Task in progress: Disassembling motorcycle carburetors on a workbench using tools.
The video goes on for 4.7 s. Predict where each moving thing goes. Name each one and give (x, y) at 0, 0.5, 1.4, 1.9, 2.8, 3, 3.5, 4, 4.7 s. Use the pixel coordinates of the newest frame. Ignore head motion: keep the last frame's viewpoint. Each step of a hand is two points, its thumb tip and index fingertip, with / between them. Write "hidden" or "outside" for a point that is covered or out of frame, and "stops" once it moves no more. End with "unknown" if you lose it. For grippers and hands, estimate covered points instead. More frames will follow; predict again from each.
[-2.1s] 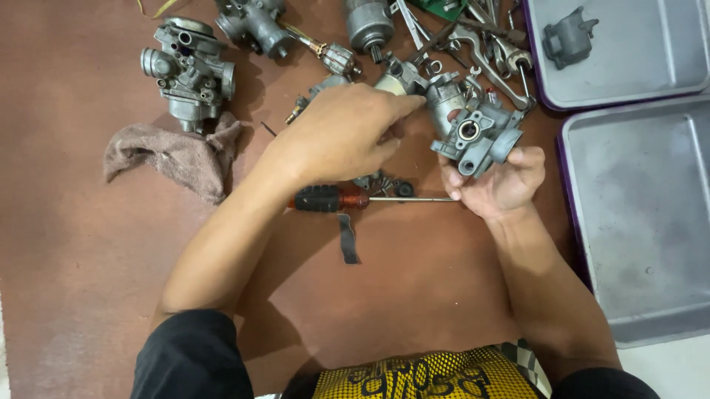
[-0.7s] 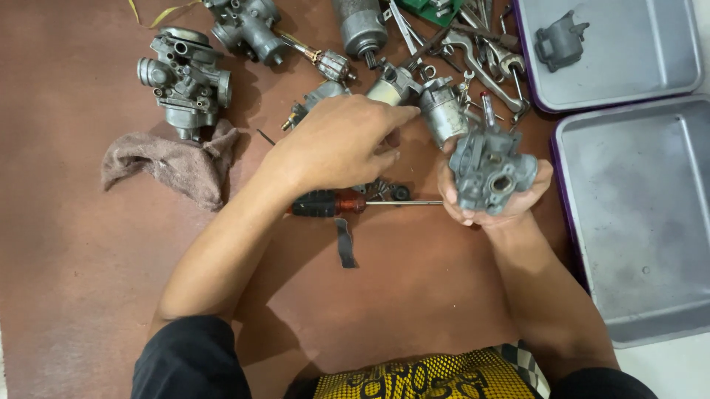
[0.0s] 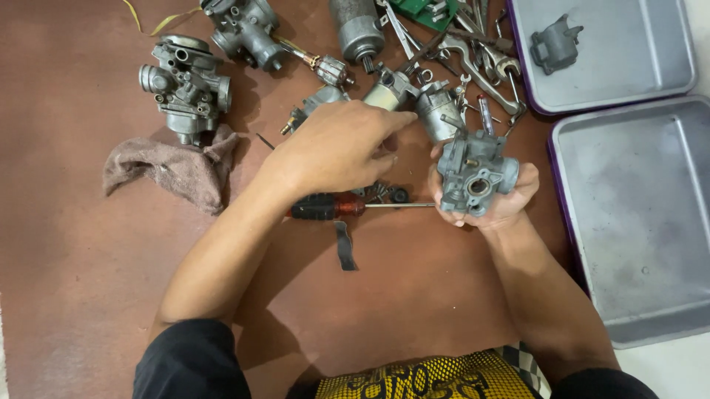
small grey carburetor body: (475, 174) (466, 162) (467, 162) (468, 162) (416, 155) (411, 159) (400, 163) (394, 164) (411, 158)
small clear-handled red screwdriver: (486, 115) (486, 115) (486, 115) (486, 115) (486, 115) (486, 115) (486, 115) (486, 115) (521, 112)
left hand: (383, 155)/(403, 117) (402, 147)/(423, 115) (403, 154)/(422, 125) (402, 156)/(421, 129) (383, 170)/(385, 139) (377, 175)/(382, 141) (369, 175)/(375, 142) (370, 180)/(371, 145) (401, 174)/(379, 149)
right hand: (521, 179)/(436, 147) (510, 174)/(443, 140) (512, 173)/(444, 142) (512, 173)/(444, 144) (442, 163)/(419, 155) (435, 174)/(419, 153) (418, 179)/(412, 144) (431, 168)/(430, 148) (517, 110)/(534, 89)

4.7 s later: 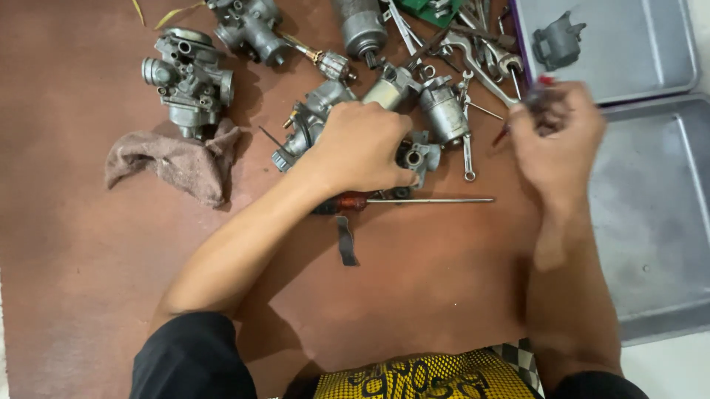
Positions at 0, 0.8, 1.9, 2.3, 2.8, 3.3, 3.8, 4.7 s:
small clear-handled red screwdriver: (527, 106) (464, 126) (485, 187) (473, 216) (473, 219) (473, 214) (474, 212) (483, 214)
left hand: (405, 173)/(383, 149) (427, 172)/(391, 145) (428, 186)/(388, 160) (427, 189)/(389, 164) stops
right hand: (520, 110)/(536, 90) (487, 131)/(509, 88) (491, 196)/(522, 186) (462, 221)/(490, 225) (459, 223)/(484, 226) (457, 216)/(479, 219) (457, 216)/(478, 218) (466, 214)/(486, 223)

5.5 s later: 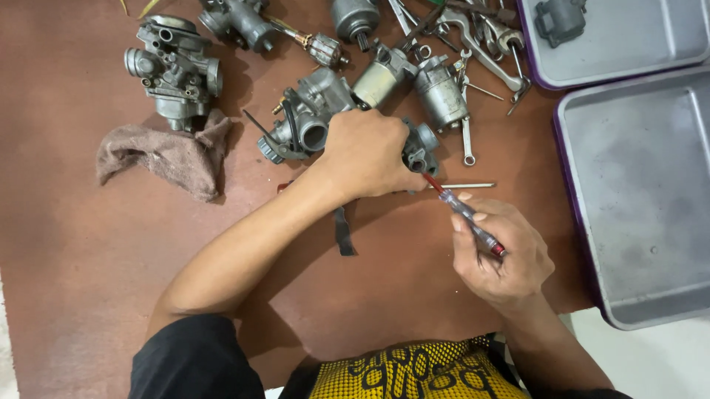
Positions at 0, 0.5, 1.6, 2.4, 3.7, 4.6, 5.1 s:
small clear-handled red screwdriver: (465, 213) (483, 217) (473, 204) (483, 212) (447, 187) (458, 165) (459, 164)
left hand: (416, 177)/(383, 160) (416, 181)/(383, 160) (404, 191)/(379, 167) (403, 189)/(383, 165) (405, 185)/(382, 164) (385, 188)/(389, 155) (394, 167)/(397, 142)
right hand: (452, 210)/(475, 218) (473, 212)/(499, 218) (470, 205)/(486, 213) (477, 208)/(501, 220) (425, 178)/(433, 161) (432, 182)/(430, 139) (420, 185)/(423, 150)

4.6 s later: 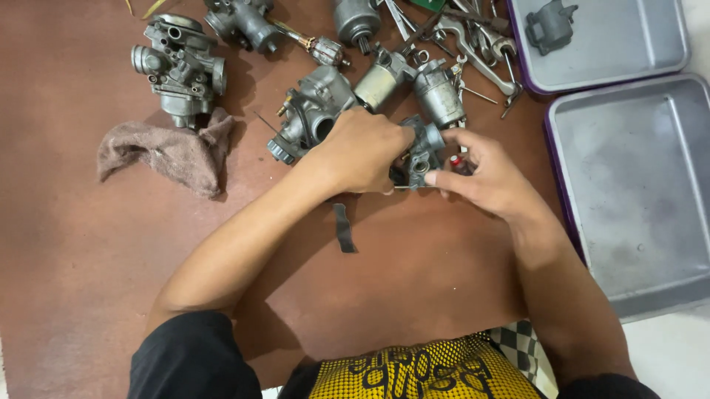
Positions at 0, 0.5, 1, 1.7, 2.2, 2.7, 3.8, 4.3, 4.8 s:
small grey carburetor body: (420, 150) (422, 147) (424, 149) (420, 146) (423, 147) (422, 146) (430, 142) stops
small clear-handled red screwdriver: (458, 164) (459, 163) (461, 162) (461, 158) (463, 158) (482, 173) (501, 217) (462, 220) (458, 210)
left hand: (387, 187)/(390, 155) (395, 167)/(398, 143) (395, 165)/(396, 148) (394, 164)/(392, 147) (394, 167)/(396, 145) (397, 162)/(397, 141) (421, 175)/(397, 151) (428, 165)/(402, 155) (430, 164)/(404, 159)
right hand: (433, 181)/(430, 139) (421, 184)/(423, 151) (423, 180)/(427, 151) (426, 173)/(429, 152) (426, 174)/(429, 147) (469, 144)/(464, 125) (485, 221)/(509, 210) (453, 212)/(460, 217) (448, 204)/(457, 210)

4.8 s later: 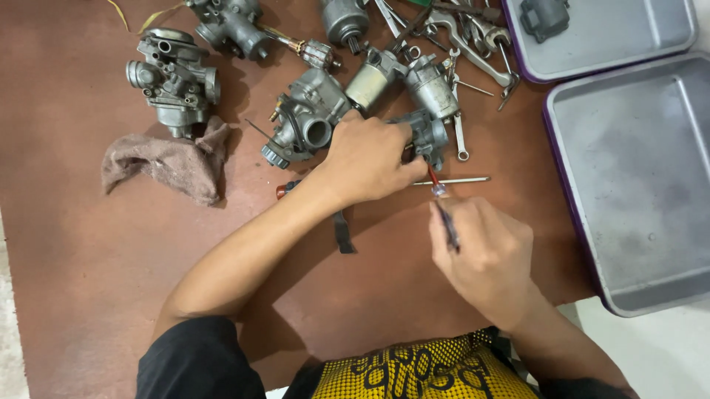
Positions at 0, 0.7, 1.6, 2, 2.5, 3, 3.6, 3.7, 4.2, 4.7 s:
small clear-handled red screwdriver: (444, 207) (476, 215) (481, 165) (478, 147) (485, 147) stops
small steel wrench: hidden hidden hidden hidden hidden hidden (455, 48) (453, 49) (472, 16) (494, 48)
left hand: (419, 161)/(394, 157) (419, 162)/(395, 156) (403, 175)/(393, 157) (403, 176)/(396, 151) (405, 169)/(389, 158) (404, 168)/(391, 158) (402, 169)/(384, 154) (404, 170)/(386, 154) (407, 168)/(394, 139) (403, 163)/(389, 138)
right hand: (436, 202)/(445, 207) (464, 212)/(475, 208) (479, 178)/(490, 172) (478, 161)/(488, 148) (475, 88)/(470, 74) (482, 21)/(472, 6) (464, 67)/(455, 48) (464, 64)/(453, 46) (474, 22)/(478, 13) (501, 48)/(504, 25)

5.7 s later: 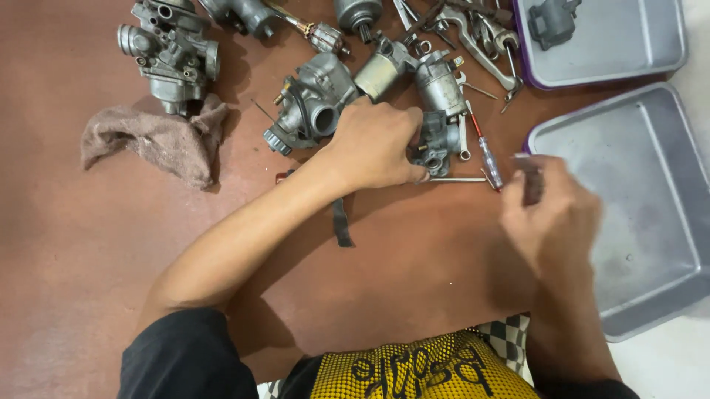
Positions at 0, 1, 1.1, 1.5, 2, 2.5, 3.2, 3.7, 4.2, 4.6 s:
small steel wrench: (529, 172) (540, 132) (542, 129) (546, 133) (554, 144) (451, 196) (451, 197) (454, 201) (460, 196) (494, 193)
empty grey metal tray with purple rim: (629, 207) (639, 193) stops
left hand: (419, 170)/(404, 140) (421, 174)/(407, 146) (421, 174)/(407, 145) (423, 173)/(407, 146) (423, 171)/(409, 143) (424, 173)/(411, 145) (425, 176)/(410, 162) (426, 182)/(413, 167) stops
right hand: (524, 176)/(527, 159) (543, 144)/(552, 144) (547, 143)/(555, 141) (551, 150)/(556, 142) (549, 151)/(565, 141) (443, 199)/(440, 191) (447, 196)/(452, 205) (451, 200)/(441, 195) (454, 200)/(446, 194) (500, 191)/(494, 189)

